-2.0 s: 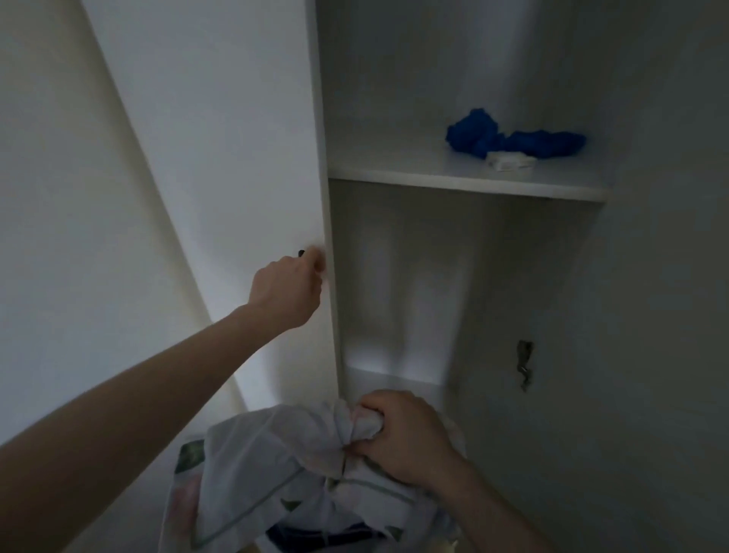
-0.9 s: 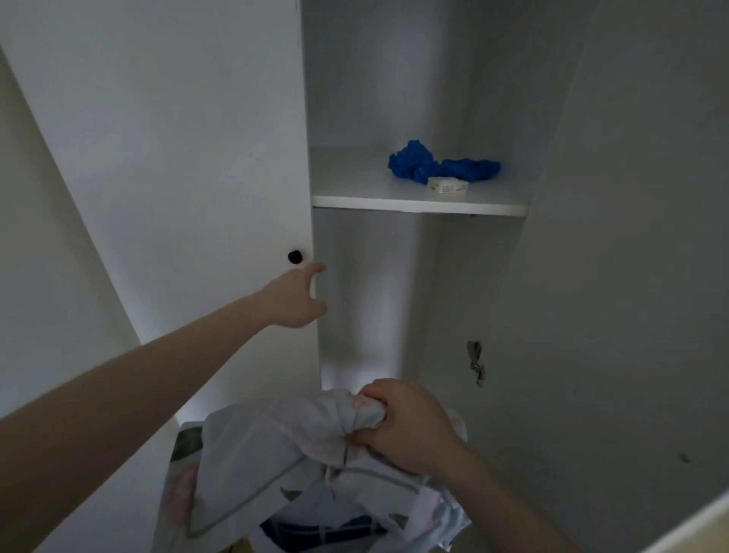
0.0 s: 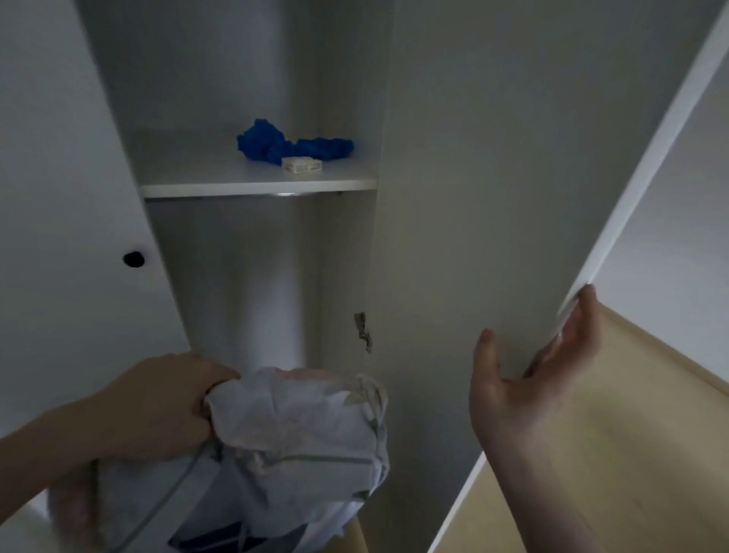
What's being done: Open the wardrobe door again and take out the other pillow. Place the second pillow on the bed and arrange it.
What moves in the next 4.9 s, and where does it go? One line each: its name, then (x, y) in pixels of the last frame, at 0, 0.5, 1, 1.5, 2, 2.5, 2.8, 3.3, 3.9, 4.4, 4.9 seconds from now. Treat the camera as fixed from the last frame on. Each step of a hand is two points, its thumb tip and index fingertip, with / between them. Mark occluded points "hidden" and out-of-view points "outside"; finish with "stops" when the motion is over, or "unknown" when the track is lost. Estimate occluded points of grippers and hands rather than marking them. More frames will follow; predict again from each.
floral pillow with navy checked insert: (239, 473) outside outside outside (160, 523) (422, 411) (541, 388) (689, 357) outside outside outside
white wardrobe door with black knob: (501, 217) (379, 229) (290, 238) (289, 227) (288, 235) (288, 235) hidden hidden hidden hidden hidden
left hand: (221, 424)/(223, 418) (125, 508)/(154, 473) outside outside/(32, 501) (144, 470)/(160, 453) (410, 383)/(415, 376) (543, 362)/(543, 357) (694, 330)/(687, 322) outside outside outside

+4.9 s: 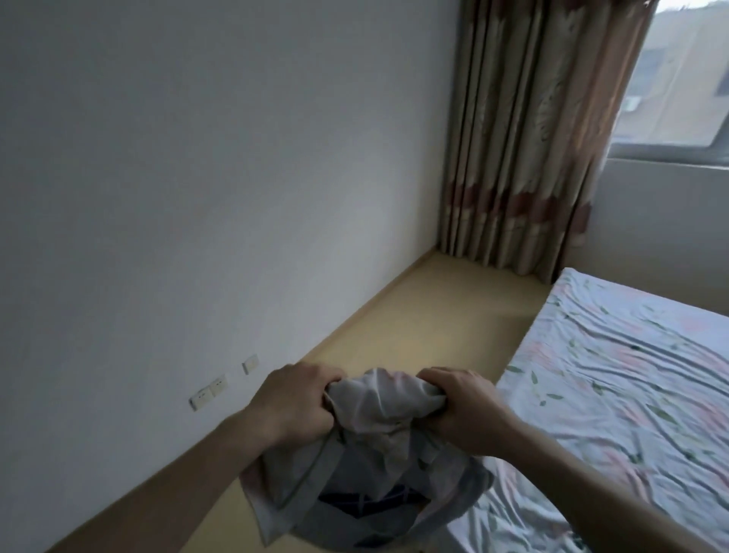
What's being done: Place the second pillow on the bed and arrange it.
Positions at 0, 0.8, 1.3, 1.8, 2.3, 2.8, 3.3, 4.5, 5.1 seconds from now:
floral pillow with navy checked insert: (367, 465) (375, 285) (403, 241) (457, 213) (498, 185) (518, 168) (565, 161) (659, 150) outside
left hand: (332, 407)/(339, 393) (362, 257)/(366, 252) (398, 221)/(399, 219) (456, 199)/(458, 195) (495, 170)/(497, 170) (517, 156)/(518, 156) (564, 151)/(568, 149) (666, 145)/(670, 143) outside
right hand: (420, 409)/(423, 395) (406, 267)/(416, 264) (433, 230)/(437, 227) (485, 209)/(489, 208) (522, 180)/(526, 180) (541, 166)/(545, 163) (587, 157)/(591, 158) (679, 153)/(678, 148) outside

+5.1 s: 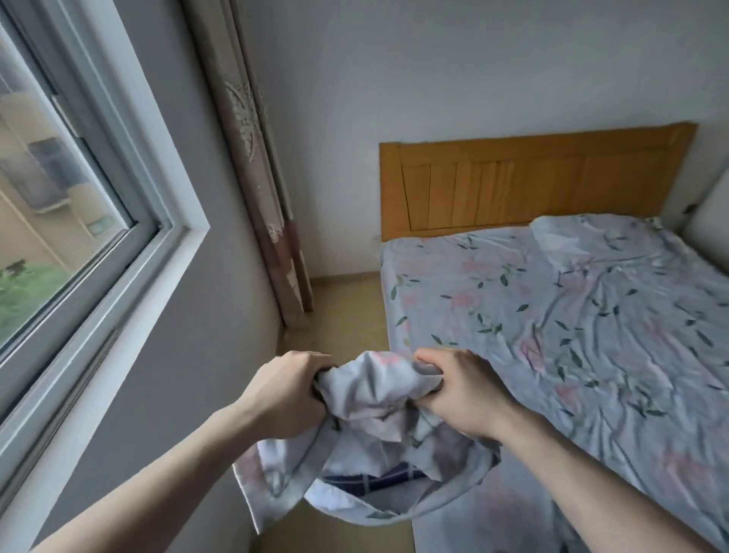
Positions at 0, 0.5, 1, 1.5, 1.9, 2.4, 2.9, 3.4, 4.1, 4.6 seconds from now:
floral pillow with navy checked insert: (370, 445) (352, 287) (377, 233) (411, 194) (436, 190) (473, 163) (491, 197) (471, 246) (472, 237) (467, 242)
left hand: (312, 397)/(320, 381) (328, 257)/(337, 253) (368, 209)/(371, 205) (402, 182)/(406, 179) (429, 177)/(431, 177) (475, 147)/(475, 147) (459, 197)/(465, 194) (438, 244)/(438, 243) (452, 231)/(456, 225) (438, 239)/(440, 232)
right hand: (418, 387)/(442, 380) (394, 266)/(407, 257) (410, 217)/(423, 208) (435, 184)/(442, 180) (460, 183)/(463, 185) (497, 156)/(499, 154) (475, 215)/(479, 210) (454, 259)/(460, 259) (473, 247)/(476, 244) (463, 249)/(477, 254)

